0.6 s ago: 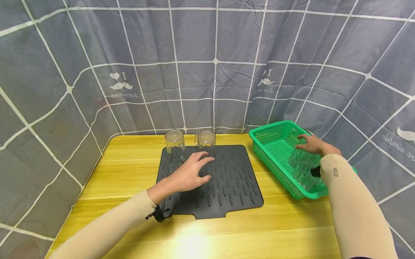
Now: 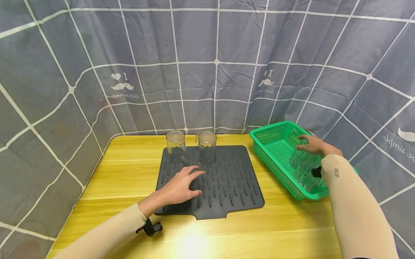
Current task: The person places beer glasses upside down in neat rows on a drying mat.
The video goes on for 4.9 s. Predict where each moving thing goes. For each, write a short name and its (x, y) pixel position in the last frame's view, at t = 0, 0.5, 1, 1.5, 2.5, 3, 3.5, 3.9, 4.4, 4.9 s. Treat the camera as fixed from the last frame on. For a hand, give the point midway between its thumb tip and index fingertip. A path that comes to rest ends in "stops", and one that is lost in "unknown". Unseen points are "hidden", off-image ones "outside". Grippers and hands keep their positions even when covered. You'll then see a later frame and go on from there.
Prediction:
clear ribbed beer glass: (302, 156) (301, 156) (299, 155) (295, 149) (285, 138) (278, 134) (274, 135) (270, 138) (266, 139) (259, 141)
left hand: (201, 182) (198, 189) (198, 193) (197, 193) (197, 193) (198, 193) (198, 193) (198, 190) (203, 179) (215, 165)
right hand: (296, 143) (296, 143) (296, 141) (294, 136) (290, 123) (287, 121) (284, 123) (281, 126) (277, 127) (270, 129)

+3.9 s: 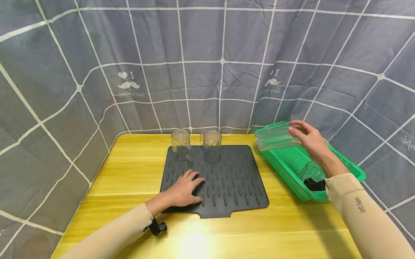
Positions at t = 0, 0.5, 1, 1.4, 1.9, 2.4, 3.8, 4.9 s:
clear ribbed beer glass: (276, 138) (272, 139) (265, 141) (259, 143) (251, 146) (248, 145) (244, 139) (243, 144)
left hand: (202, 189) (207, 178) (220, 165) (227, 155) (231, 147) (231, 143) (241, 133) (243, 135)
right hand: (287, 126) (283, 127) (276, 129) (271, 131) (262, 134) (259, 134) (264, 137) (263, 146)

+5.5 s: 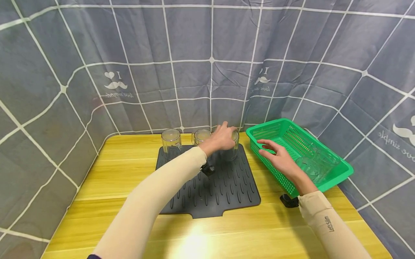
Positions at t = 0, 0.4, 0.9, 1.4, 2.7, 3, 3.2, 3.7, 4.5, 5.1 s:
left hand: (232, 134) (232, 136) (233, 136) (235, 136) (236, 143) (235, 150) (234, 155) (229, 170) (213, 185) (204, 191)
right hand: (255, 146) (255, 146) (256, 145) (256, 144) (256, 142) (259, 141) (261, 140) (267, 140) (275, 142) (281, 145)

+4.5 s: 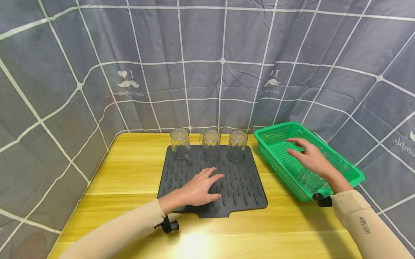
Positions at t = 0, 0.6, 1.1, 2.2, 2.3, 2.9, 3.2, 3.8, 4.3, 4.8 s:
left hand: (221, 186) (212, 191) (209, 195) stops
right hand: (285, 145) (291, 148) (294, 153) (297, 164) (298, 165) (299, 170) (300, 171) (301, 168) (302, 164) (303, 162)

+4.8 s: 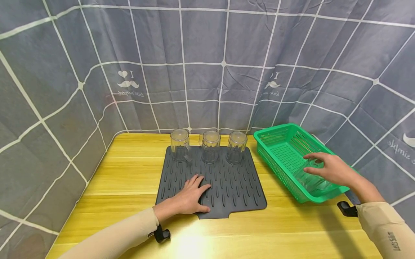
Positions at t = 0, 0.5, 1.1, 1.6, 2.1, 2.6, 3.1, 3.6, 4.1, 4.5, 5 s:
clear ribbed beer glass: (309, 175) (308, 171) (306, 164) (300, 157) (289, 156) (275, 159) (265, 163) (254, 168) (242, 172) (233, 174) (231, 173)
right hand: (302, 164) (301, 160) (303, 150) (301, 144) (292, 144) (283, 145) (276, 149) (266, 155) (254, 159) (246, 160) (243, 159)

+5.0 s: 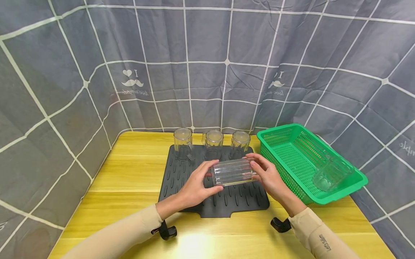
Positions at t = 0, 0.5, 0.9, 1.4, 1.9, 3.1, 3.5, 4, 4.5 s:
clear ribbed beer glass: (233, 173) (227, 172) (215, 171) (201, 171) (188, 169) (181, 170) stops
left hand: (220, 174) (214, 173) (205, 169) (195, 168) (187, 163) (183, 161) (185, 162) (186, 163) (190, 163)
right hand: (246, 159) (241, 160) (243, 160) (250, 162) (259, 162) (271, 163) (272, 162) (274, 161) (279, 159)

